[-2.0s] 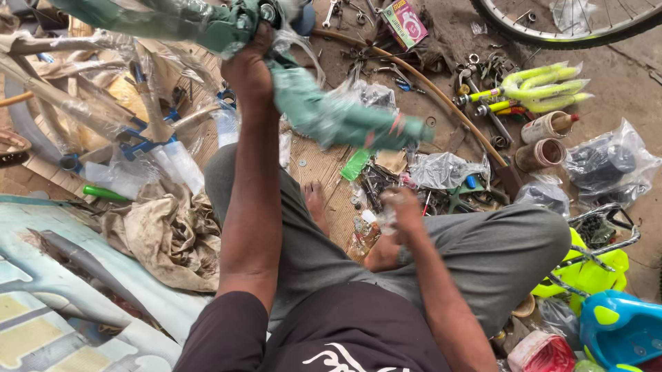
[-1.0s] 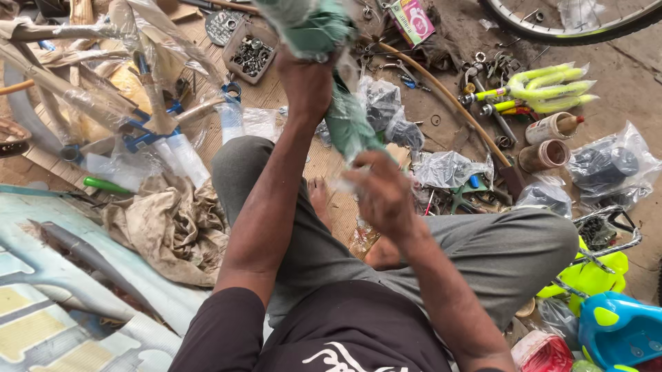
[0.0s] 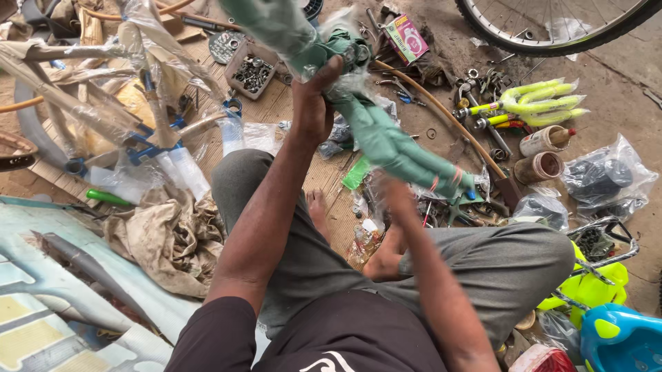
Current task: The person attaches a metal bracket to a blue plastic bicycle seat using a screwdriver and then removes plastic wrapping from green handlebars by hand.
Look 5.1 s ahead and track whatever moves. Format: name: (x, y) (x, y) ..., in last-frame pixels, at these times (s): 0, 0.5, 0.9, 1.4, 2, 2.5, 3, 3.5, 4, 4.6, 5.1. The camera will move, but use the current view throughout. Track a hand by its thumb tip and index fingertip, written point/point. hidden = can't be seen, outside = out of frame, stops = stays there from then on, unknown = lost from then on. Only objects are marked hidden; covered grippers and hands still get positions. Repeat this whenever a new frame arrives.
green-wrapped bicycle frame: (333, 67) (334, 67) (337, 84) (344, 94) (384, 134) (385, 138) (381, 121) (385, 133) (385, 160) (393, 169) (401, 174)
clear plastic wrapping: (379, 186) (360, 270) (440, 187) (590, 176) (431, 174) (556, 200) (456, 189) (523, 214) (543, 146) (536, 150) (516, 141)
left hand: (336, 63)/(333, 52) (344, 64)/(337, 53) (333, 76)/(350, 68) (357, 85)/(352, 83) (400, 160)/(397, 132) (383, 141)/(381, 122) (385, 132)/(378, 109) (376, 136)/(379, 115) (381, 167)/(386, 152) (375, 171)/(386, 158) (386, 177)/(393, 164)
right hand: (373, 181)/(369, 175) (389, 280)/(374, 271) (455, 168)/(446, 170) (607, 170)/(605, 157) (415, 166)/(409, 152) (528, 196)/(557, 176) (429, 190)/(427, 186) (463, 191)/(476, 172) (521, 135)/(523, 133) (526, 153)/(527, 147) (493, 176)/(493, 176)

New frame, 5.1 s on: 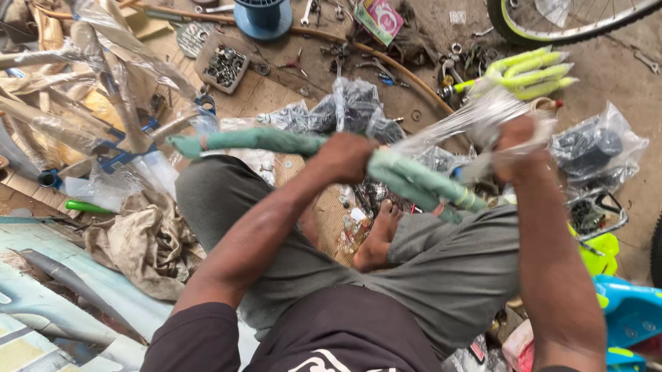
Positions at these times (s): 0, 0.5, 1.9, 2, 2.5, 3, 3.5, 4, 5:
green-wrapped bicycle frame: (378, 162) (373, 158) (358, 159) (352, 152) (357, 152) (350, 135) (370, 132) (356, 120) (363, 105)
clear plastic wrapping: (491, 119) (501, 124) (482, 309) (467, 290) (580, 229) (452, 118) (465, 124) (415, 169) (388, 180)
left hand: (363, 167)/(369, 153) (362, 174)/(373, 154) (344, 151)/(355, 134) (345, 155)/(355, 134) (345, 155)/(359, 123) (355, 102)/(370, 98) (362, 132)/(364, 120) (350, 106)/(364, 64) (402, 129)/(365, 100)
right hand: (472, 156)/(471, 156) (479, 143)/(478, 149) (450, 296)/(441, 303) (448, 267)/(442, 273) (554, 210)/(573, 200) (476, 129)/(457, 112) (481, 135)/(475, 129) (415, 204)/(416, 168) (360, 156)/(364, 148)

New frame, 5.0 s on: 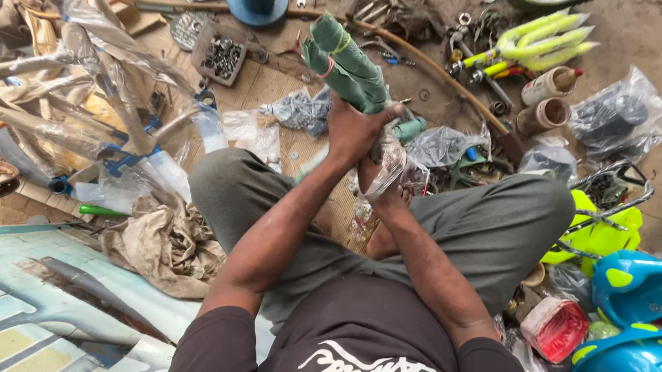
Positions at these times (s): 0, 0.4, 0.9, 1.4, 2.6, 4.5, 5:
green-wrapped bicycle frame: (357, 88) (321, 104) (284, 104) (306, 106) (278, 70) hidden (140, 185)
clear plastic wrapping: (388, 163) (529, 135) (459, 193) (539, 121) (417, 182) (494, 169) (492, 163)
left hand: (398, 110)/(359, 82) (334, 89)/(323, 68) (286, 70)/(274, 56) (196, 60)/(205, 25) (311, 70)/(301, 53) unknown
right hand: (358, 141)/(362, 132) (559, 135)/(545, 144) (441, 188)/(439, 188) (547, 121)/(544, 108) (421, 210)/(413, 179) (503, 163)/(505, 154) (484, 157)/(484, 155)

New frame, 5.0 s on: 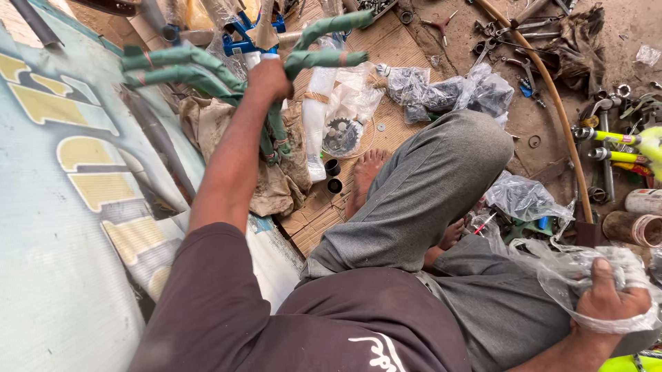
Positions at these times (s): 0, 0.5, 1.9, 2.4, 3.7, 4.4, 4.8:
green-wrapped bicycle frame: (243, 83) (274, 102) stops
clear plastic wrapping: (600, 279) (528, 260) (471, 234) (501, 244) (475, 241) (478, 193) (442, 192)
left hand: (289, 92)/(283, 77) (369, 119)/(353, 87) (476, 208)/(474, 213) (491, 276)/(488, 268) (484, 199)/(482, 211) (472, 173)/(485, 177) (431, 187)/(440, 182)
right hand: (596, 268)/(596, 266) (521, 253)/(519, 244) (457, 240)/(461, 234) (523, 234)/(511, 228) (502, 241)/(500, 232) (507, 238)/(493, 223) (480, 255)/(477, 248)

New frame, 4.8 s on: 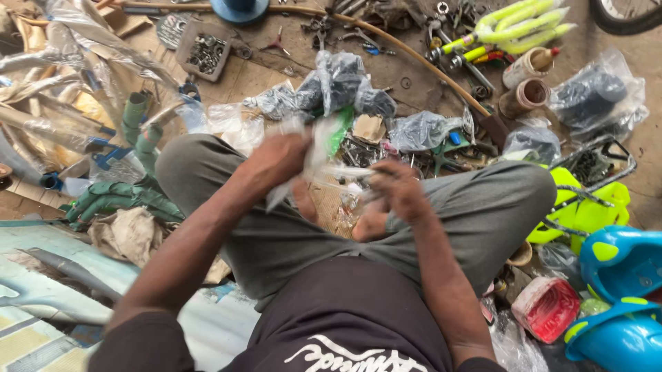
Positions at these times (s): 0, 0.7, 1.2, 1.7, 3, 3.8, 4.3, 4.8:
clear plastic wrapping: (310, 155) (331, 193) (359, 148) (404, 194) hidden hidden hidden hidden
red-handled screwdriver: hidden hidden hidden hidden hidden (423, 207) (430, 104) (307, 82)
left hand: (300, 157)/(307, 149) (323, 174)/(327, 165) (325, 158)/(324, 126) (392, 211)/(400, 181) (209, 51)/(190, 28) (344, 85)/(336, 71) (417, 63)/(426, 64) (299, 48)/(324, 61)
right hand: (372, 181)/(367, 178) (361, 164)/(356, 152) (381, 140)/(378, 132) (421, 199)/(416, 190) (422, 212)/(431, 205) (413, 214)/(414, 205) (451, 113)/(478, 79) (481, 100)/(483, 93)

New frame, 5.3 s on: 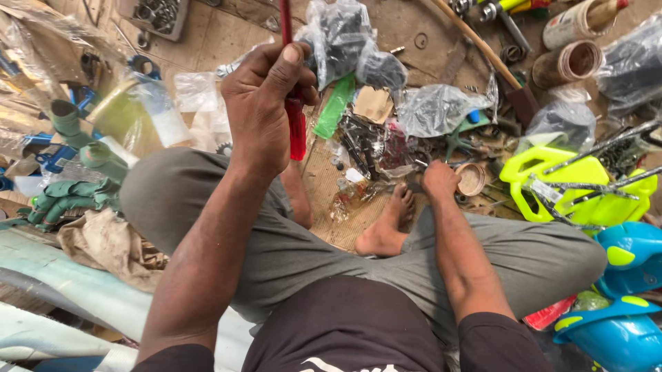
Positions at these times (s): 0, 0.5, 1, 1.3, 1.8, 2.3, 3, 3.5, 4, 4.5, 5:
red-handled screwdriver: (292, 93) (221, 97) (282, 114) (370, 96) (362, 142) (306, 136) (242, 117) (254, 126) (343, 135) (337, 141) (342, 111)
blue-handled pliers and metal rod: hidden (442, 175) (424, 126) (390, 149) (371, 160) (324, 137) (257, 113) (263, 115) (330, 158) (346, 127) (350, 92)
clear plastic bag of dark parts: (437, 110) (437, 110) (437, 110) (437, 110) (437, 110) (437, 110) (430, 113) (489, 108) (490, 102) stops
left hand: (292, 51)/(306, 52) (150, 30)/(185, 29) (259, 49)/(290, 65) (370, 96)/(364, 112) (395, 138)/(378, 142) (336, 102)/(331, 124) (208, 73)/(251, 80) (214, 73)/(252, 83) (357, 138)/(347, 146) (360, 126)/(353, 133) (363, 102)/(357, 117)
right hand: (432, 168)/(434, 169) (452, 154)/(449, 147) (434, 158)/(428, 144) (416, 175)/(409, 157) (366, 190)/(370, 180) (303, 193)/(333, 135) (434, 127)/(438, 122) (501, 125)/(507, 124) (416, 118)/(414, 101) (414, 131)/(421, 120) (405, 122)/(400, 107)

